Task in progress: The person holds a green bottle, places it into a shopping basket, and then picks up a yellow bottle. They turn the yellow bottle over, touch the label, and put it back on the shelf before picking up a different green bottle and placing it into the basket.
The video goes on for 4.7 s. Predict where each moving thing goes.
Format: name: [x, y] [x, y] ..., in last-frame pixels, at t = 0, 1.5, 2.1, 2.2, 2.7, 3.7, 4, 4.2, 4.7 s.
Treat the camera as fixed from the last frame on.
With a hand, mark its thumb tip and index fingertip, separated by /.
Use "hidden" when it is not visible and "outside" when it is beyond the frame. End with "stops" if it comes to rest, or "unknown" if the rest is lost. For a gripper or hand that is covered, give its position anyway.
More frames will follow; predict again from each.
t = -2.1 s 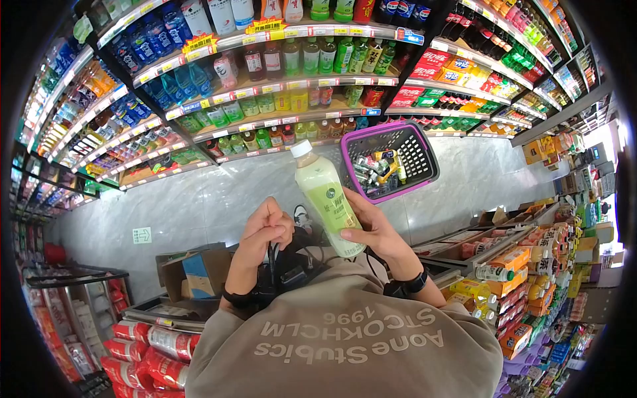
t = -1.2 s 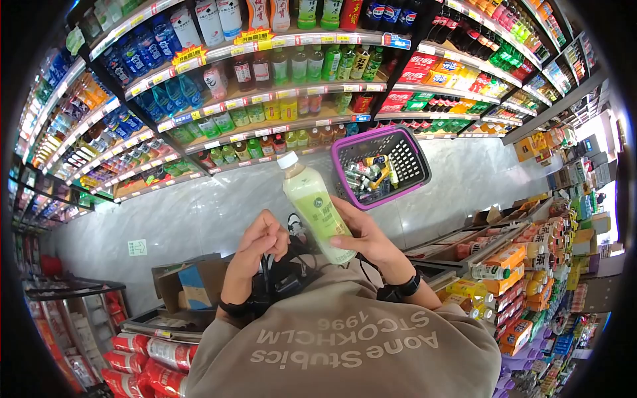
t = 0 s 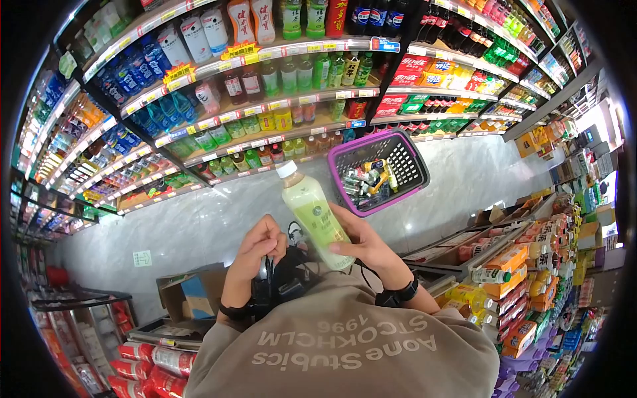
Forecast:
pale green milk tea bottle with white cap: [316, 218] [379, 191] [203, 233] [205, 239] [349, 183] [257, 243] [250, 244] [238, 256] [217, 259]
left hand: [276, 239]/[271, 239] [321, 276]/[336, 232] [204, 241]/[215, 225] [213, 248]/[211, 230] [285, 276]/[295, 258] [256, 262]/[278, 243] [250, 275]/[279, 249] [241, 288]/[264, 256] [222, 289]/[241, 257]
right hand: [329, 249]/[323, 207] [373, 209]/[358, 186] [341, 268]/[294, 234] [311, 253]/[274, 213] [355, 199]/[342, 178] [396, 258]/[333, 210] [349, 252]/[354, 241] [330, 240]/[345, 229] [281, 245]/[287, 242]

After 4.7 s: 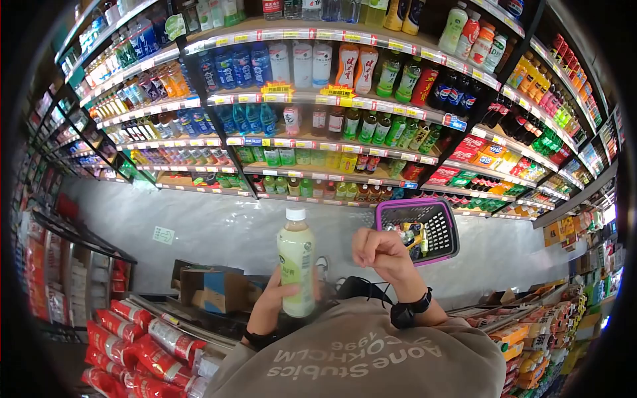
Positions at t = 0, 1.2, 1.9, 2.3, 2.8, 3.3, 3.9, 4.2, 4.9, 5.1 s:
pale green milk tea bottle with white cap: [297, 264] [389, 256] [369, 244] [351, 238] [351, 248] [357, 248] [337, 239] [332, 228] [359, 210] [365, 219]
left hand: [296, 288]/[314, 268] [396, 275]/[398, 265] [378, 261]/[378, 255] [355, 260]/[365, 248] [352, 268]/[364, 256] [357, 268]/[370, 258] [336, 256]/[351, 247] [333, 243]/[346, 235] [365, 222]/[369, 220] [372, 231]/[373, 228]
right hand: [367, 265]/[374, 264] [449, 287]/[450, 277] [430, 275]/[432, 270] [412, 265]/[414, 259] [407, 276]/[408, 275] [413, 281]/[416, 279] [392, 258]/[392, 256] [386, 244]/[387, 242] [405, 251]/[403, 252] [408, 260]/[407, 261]

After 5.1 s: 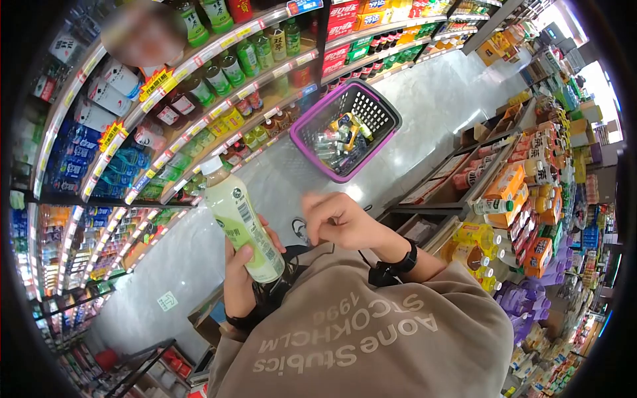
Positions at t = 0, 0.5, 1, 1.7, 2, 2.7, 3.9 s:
pale green milk tea bottle with white cap: [242, 221] [254, 234] [246, 206] [169, 105] [140, 5] outside outside
left hand: [248, 246]/[262, 217] [265, 266]/[273, 234] [261, 248]/[262, 220] [187, 131]/[170, 103] [159, 5]/outside outside [278, 49]/[284, 44]
right hand: [321, 234]/[317, 243] [328, 247]/[333, 258] [317, 247]/[317, 252] [312, 181]/[308, 185] [329, 114]/[326, 112] [355, 72]/[353, 68] [400, 117]/[393, 114]

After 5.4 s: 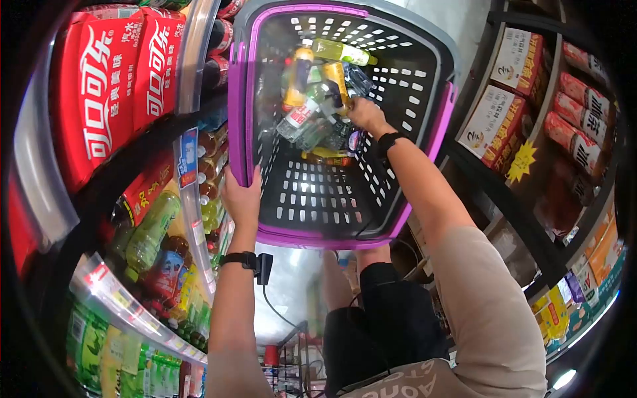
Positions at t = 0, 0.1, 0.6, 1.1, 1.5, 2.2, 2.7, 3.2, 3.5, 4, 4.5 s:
yellow milk tea bottle with navy label: [337, 88] [337, 86] [335, 87] [334, 92] [367, 184] [441, 387] outside outside outside outside outside
left hand: [257, 166]/[238, 161] [258, 167]/[236, 163] [257, 171]/[241, 170] [258, 175]/[238, 173] [260, 189]/[231, 175] outside/[237, 391] outside outside outside outside outside
right hand: [347, 110]/[350, 106] [345, 107]/[354, 103] [329, 109]/[349, 97] [325, 113]/[347, 107] [363, 186]/[361, 192] outside outside outside outside outside outside

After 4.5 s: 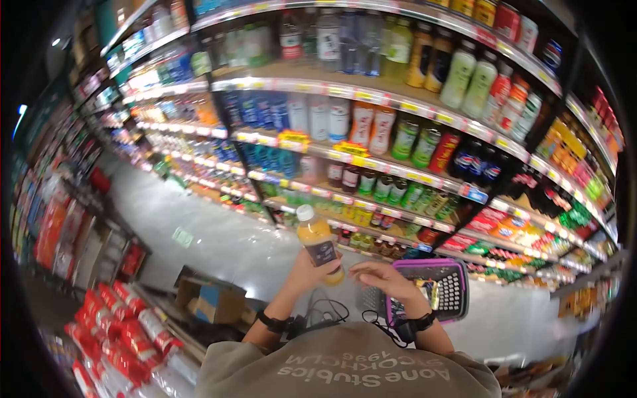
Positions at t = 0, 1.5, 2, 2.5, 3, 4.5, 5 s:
yellow milk tea bottle with navy label: [320, 247] [288, 281] [271, 305] [303, 320] [302, 314] [300, 323] [301, 326]
left hand: [338, 264]/[332, 244] [285, 300]/[290, 292] [268, 321]/[282, 310] [302, 336]/[315, 326] [298, 325]/[311, 316] [292, 331]/[313, 325] [294, 336]/[315, 329]
right hand: [362, 278]/[352, 271] [316, 317]/[314, 314] [324, 332]/[323, 331] [345, 340]/[344, 340] [347, 339]/[347, 339] [342, 343]/[340, 342] [343, 345]/[345, 345]

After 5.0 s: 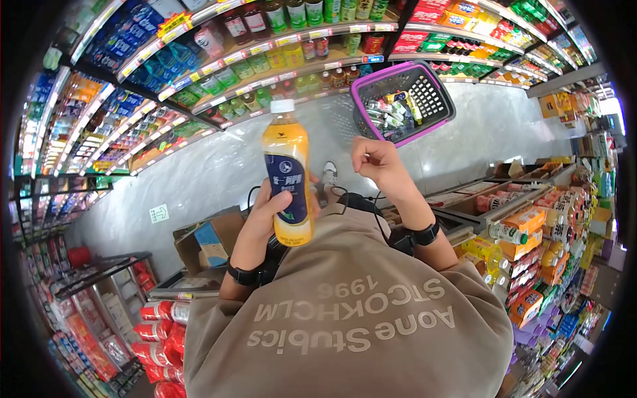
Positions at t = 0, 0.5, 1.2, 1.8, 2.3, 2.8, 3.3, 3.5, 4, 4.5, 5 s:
yellow milk tea bottle with navy label: [288, 176] [295, 182] [292, 188] [296, 192] stops
left hand: [286, 193]/[310, 172] [295, 203]/[317, 182] [292, 210]/[314, 186] [298, 218]/[317, 193] stops
right hand: [356, 173]/[359, 170] [354, 175]/[357, 174] [346, 204]/[346, 191] [347, 213]/[352, 203] [363, 194]/[374, 189] [365, 195]/[377, 189] [365, 194]/[376, 187] [369, 196]/[379, 193] [364, 202]/[370, 194] [362, 205]/[372, 197] [355, 204]/[360, 198]

